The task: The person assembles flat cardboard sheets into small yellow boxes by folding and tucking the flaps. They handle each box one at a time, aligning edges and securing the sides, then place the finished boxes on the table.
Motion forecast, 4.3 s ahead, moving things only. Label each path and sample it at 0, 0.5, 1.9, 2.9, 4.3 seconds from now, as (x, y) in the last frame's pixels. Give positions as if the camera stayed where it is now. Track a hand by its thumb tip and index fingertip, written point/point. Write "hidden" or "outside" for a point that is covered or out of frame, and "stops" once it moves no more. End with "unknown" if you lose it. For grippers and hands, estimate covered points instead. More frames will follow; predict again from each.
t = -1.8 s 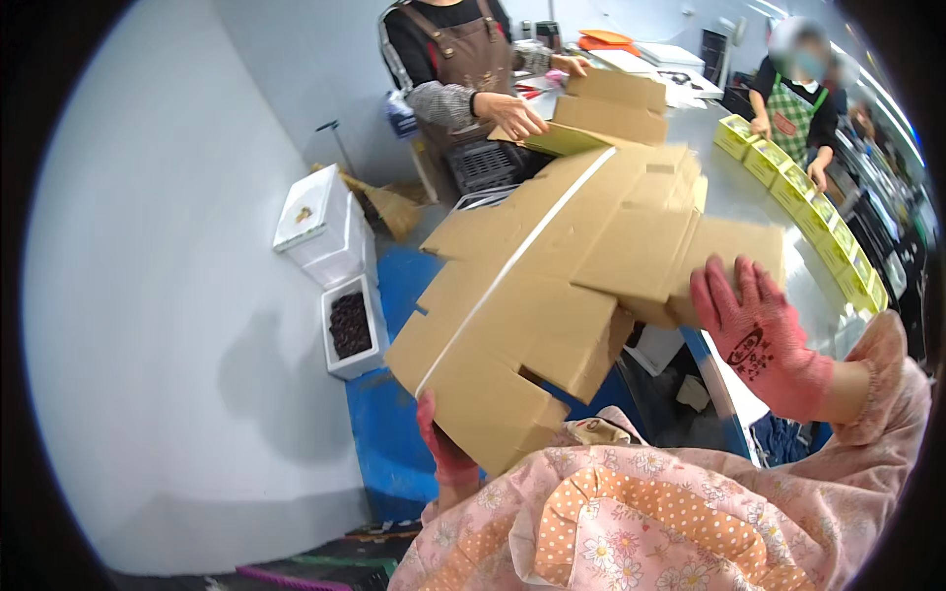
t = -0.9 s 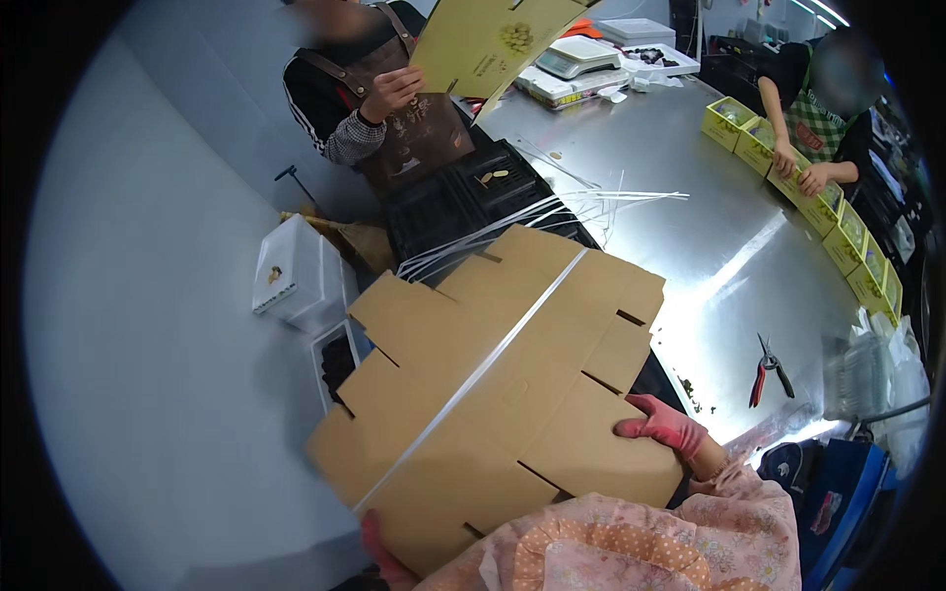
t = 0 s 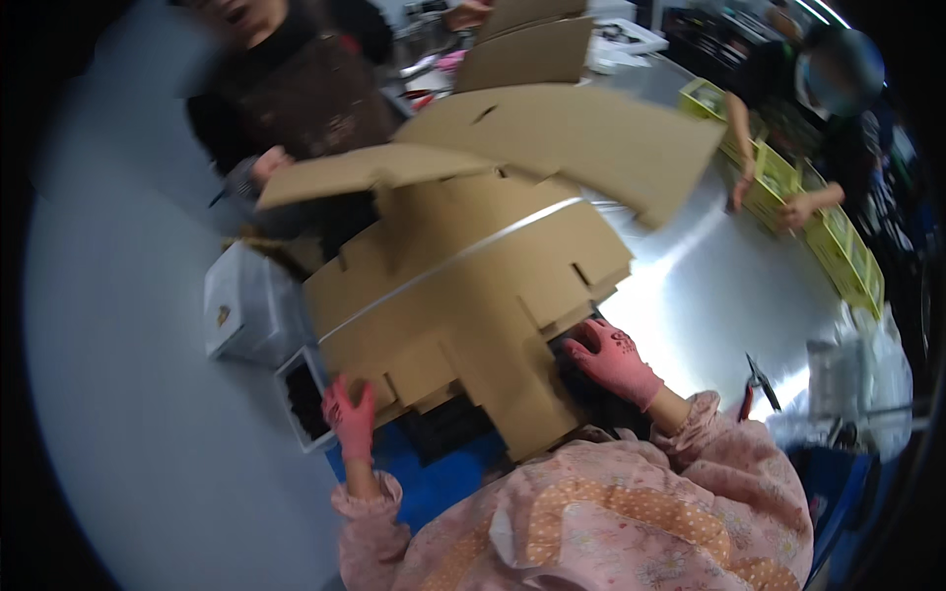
white plastic strap: (446, 262) (509, 229) (513, 224) (444, 276) (365, 493)
red and black shears: (757, 386) (754, 383) (563, 210) (565, 213) (743, 334)
left hand: (363, 388)/(343, 377) (554, 404)/(550, 379) (511, 238)/(498, 226) (499, 227)/(491, 230) (413, 565)/(404, 572)
right hand: (566, 345)/(575, 331) (729, 413)/(765, 387) (550, 243)/(552, 264) (533, 251)/(540, 269) (632, 318)/(632, 293)

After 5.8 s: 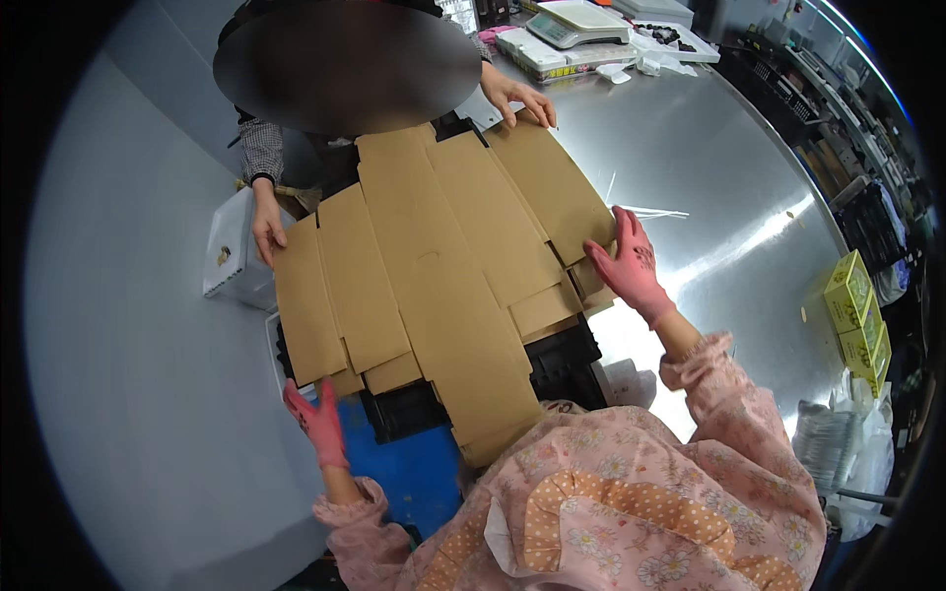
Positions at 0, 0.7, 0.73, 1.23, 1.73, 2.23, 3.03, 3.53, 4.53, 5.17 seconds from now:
yellow cardboard box: (436, 273) (424, 263) (425, 264) (416, 228) (424, 240) (404, 224) (419, 214) (404, 211) (405, 214) (402, 243)
left hand: (323, 382)/(289, 378) (358, 306)/(322, 304) (360, 305)/(327, 304) (418, 276)/(402, 227) (398, 331)/(400, 295) (443, 285)/(415, 230) (432, 268)/(406, 267) (416, 256)/(383, 238) (448, 310)/(472, 281) (424, 349)/(454, 340)
right hand: (589, 242)/(614, 209) (507, 228)/(527, 205) (508, 228)/(527, 210) (455, 234)/(449, 200) (506, 269)/(487, 248) (433, 258)/(444, 237) (490, 268)/(464, 229) (440, 232)/(420, 192) (460, 286)/(448, 210) (459, 295)/(438, 229)

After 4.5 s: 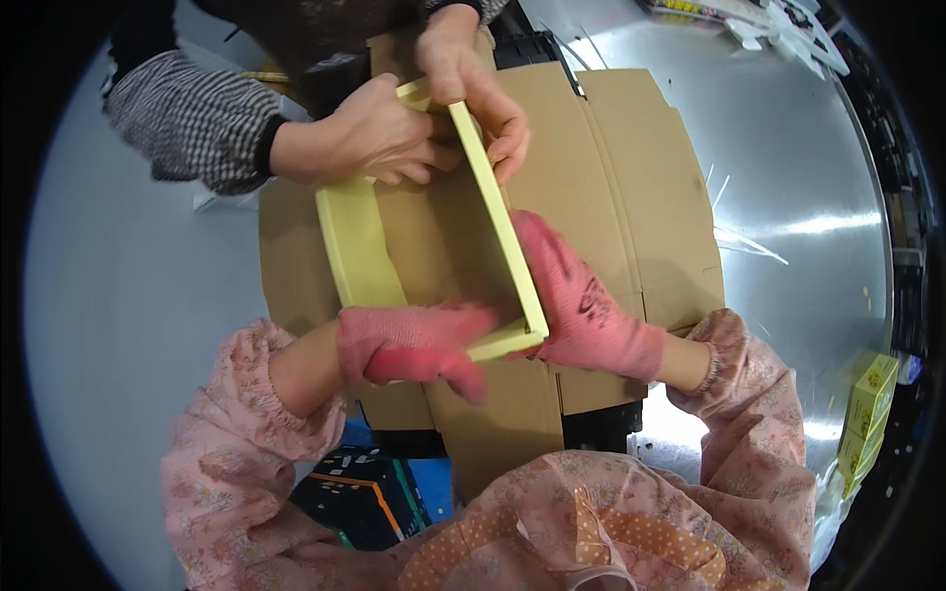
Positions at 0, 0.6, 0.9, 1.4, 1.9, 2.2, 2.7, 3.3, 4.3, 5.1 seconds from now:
yellow cardboard box: (432, 229) (400, 287) (425, 264) (526, 226) (535, 227) (867, 235) stops
yellow cardboard box: hidden hidden hidden hidden hidden hidden (471, 285) (459, 270) (457, 334) (435, 258)
left hand: (483, 399)/(523, 322) (445, 461)/(482, 395) (478, 413)/(527, 347) (429, 377)/(408, 339) (414, 349)/(434, 316) (375, 323)/(347, 296) (306, 343)/(291, 339) (416, 333)/(389, 300) (420, 437)/(430, 373) (488, 349)/(451, 301)
right hand: (503, 331)/(508, 221) (500, 347)/(486, 247) (521, 370)/(488, 224) (496, 404)/(470, 347) (500, 394)/(495, 351) (476, 366)/(434, 296) (682, 263)/(706, 246) (548, 321)/(558, 293) (555, 328)/(512, 303) (501, 338)/(518, 304)

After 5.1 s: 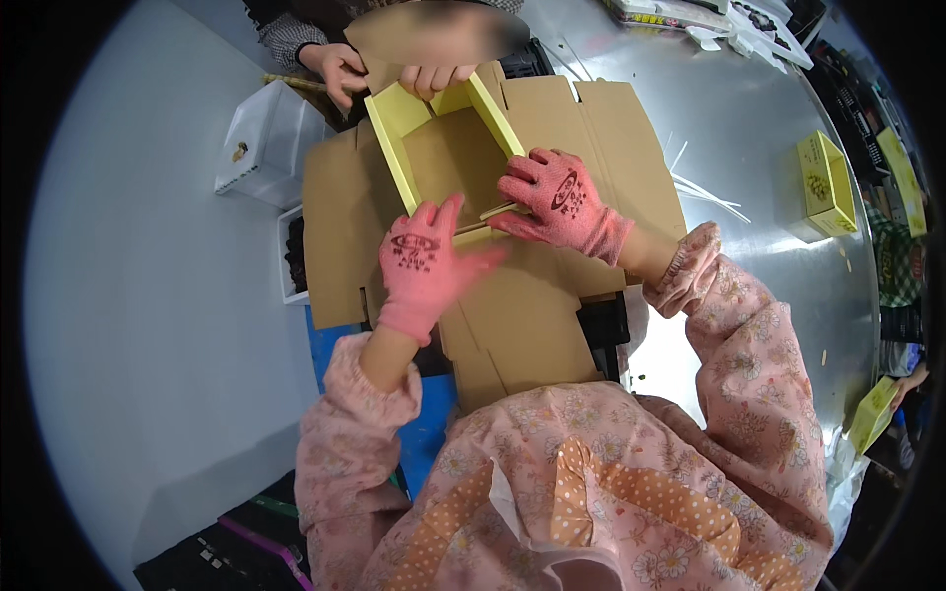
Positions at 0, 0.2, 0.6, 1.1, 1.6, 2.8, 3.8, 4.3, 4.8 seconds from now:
yellow cardboard box: (448, 160) (450, 160) (454, 163) (448, 160) (446, 155) (454, 176) (470, 174) (773, 151) (773, 151)
yellow cardboard box: hidden hidden hidden hidden hidden hidden hidden (485, 245) (485, 223)
left hand: (485, 248)/(457, 200) (488, 235)/(448, 203) (479, 234)/(443, 211) (436, 219)/(390, 195) (466, 246)/(450, 224) (501, 272)/(497, 233) (432, 250)/(425, 225) (333, 272)/(319, 274) (313, 278)/(294, 285)
right hand: (495, 224)/(509, 194) (524, 210)/(509, 172) (582, 327)/(544, 321) (513, 156)/(526, 113) (525, 217)/(497, 189) (537, 255)/(482, 182) (504, 268)/(465, 247) (650, 230)/(680, 220) (676, 210)/(696, 211)

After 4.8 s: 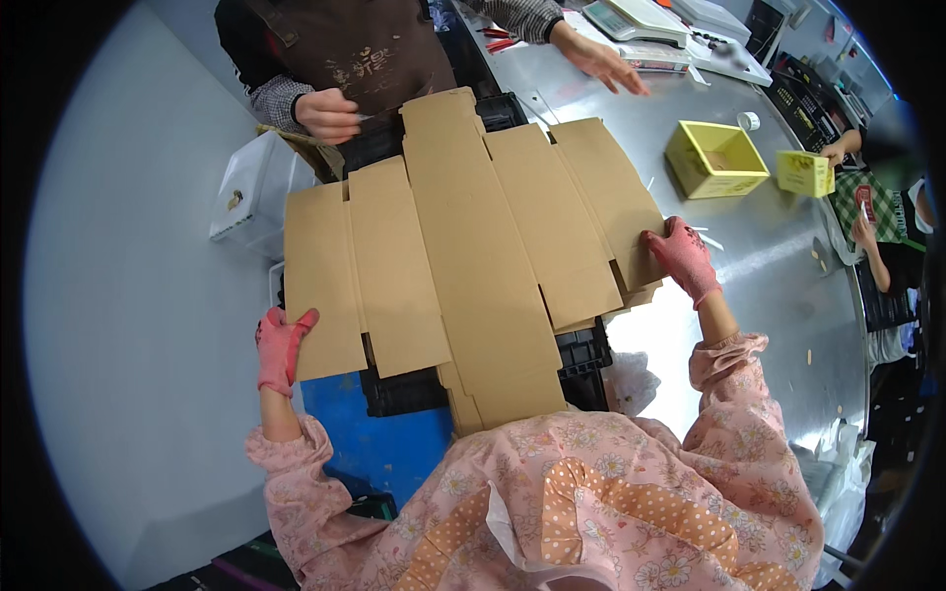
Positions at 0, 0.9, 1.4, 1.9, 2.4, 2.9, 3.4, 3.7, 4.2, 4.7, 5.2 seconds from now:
yellow cardboard box: (473, 259) (467, 260) (464, 257) (451, 255) (425, 212) (431, 213) (422, 204) (430, 202) (430, 230) (431, 264) (424, 269)
left hand: (312, 313)/(292, 320) (429, 321)/(411, 301) (403, 293)/(362, 244) (417, 346)/(420, 297) (457, 281)/(447, 226) (451, 272)/(428, 274) (417, 257)/(388, 238) (454, 253)/(416, 232) (470, 309)/(465, 282) (467, 357)/(491, 320) (451, 364)/(464, 355)
right hand: (647, 233)/(666, 234) (537, 290)/(542, 245) (541, 260)/(556, 219) (542, 287)/(517, 258) (464, 259)/(470, 239) (550, 369)/(517, 358) (474, 189)/(476, 155) (488, 256)/(445, 206) (480, 296)/(471, 277) (493, 305)/(494, 240) (495, 303)/(482, 243)

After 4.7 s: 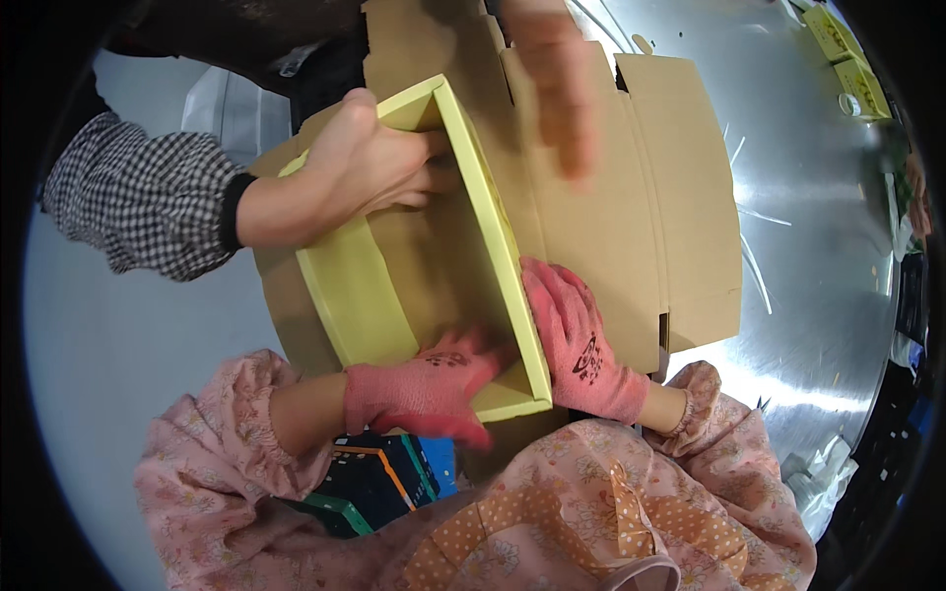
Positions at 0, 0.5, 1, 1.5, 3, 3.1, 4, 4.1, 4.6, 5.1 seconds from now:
yellow cardboard box: (429, 259) (418, 283) (403, 273) (460, 212) (369, 104) stops
yellow cardboard box: hidden hidden hidden hidden (487, 263) (490, 263) (470, 240) (467, 248) (468, 298) (440, 354)
left hand: (482, 448)/(513, 358) (463, 474)/(478, 405) (466, 437)/(503, 371) (356, 377)/(335, 320) (317, 305)/(296, 302) (316, 307)/(297, 303) (424, 303)/(394, 275) (394, 309)/(345, 282) (380, 323)/(312, 277) (405, 462)/(410, 414)
right hand: (517, 349)/(522, 270) (519, 354)/(504, 279) (518, 385)/(500, 279) (493, 401)/(479, 333) (699, 271)/(741, 242) (699, 271)/(734, 245) (544, 307)/(567, 274) (583, 299)/(600, 264) (596, 282)/(619, 233) (589, 361)/(540, 367)

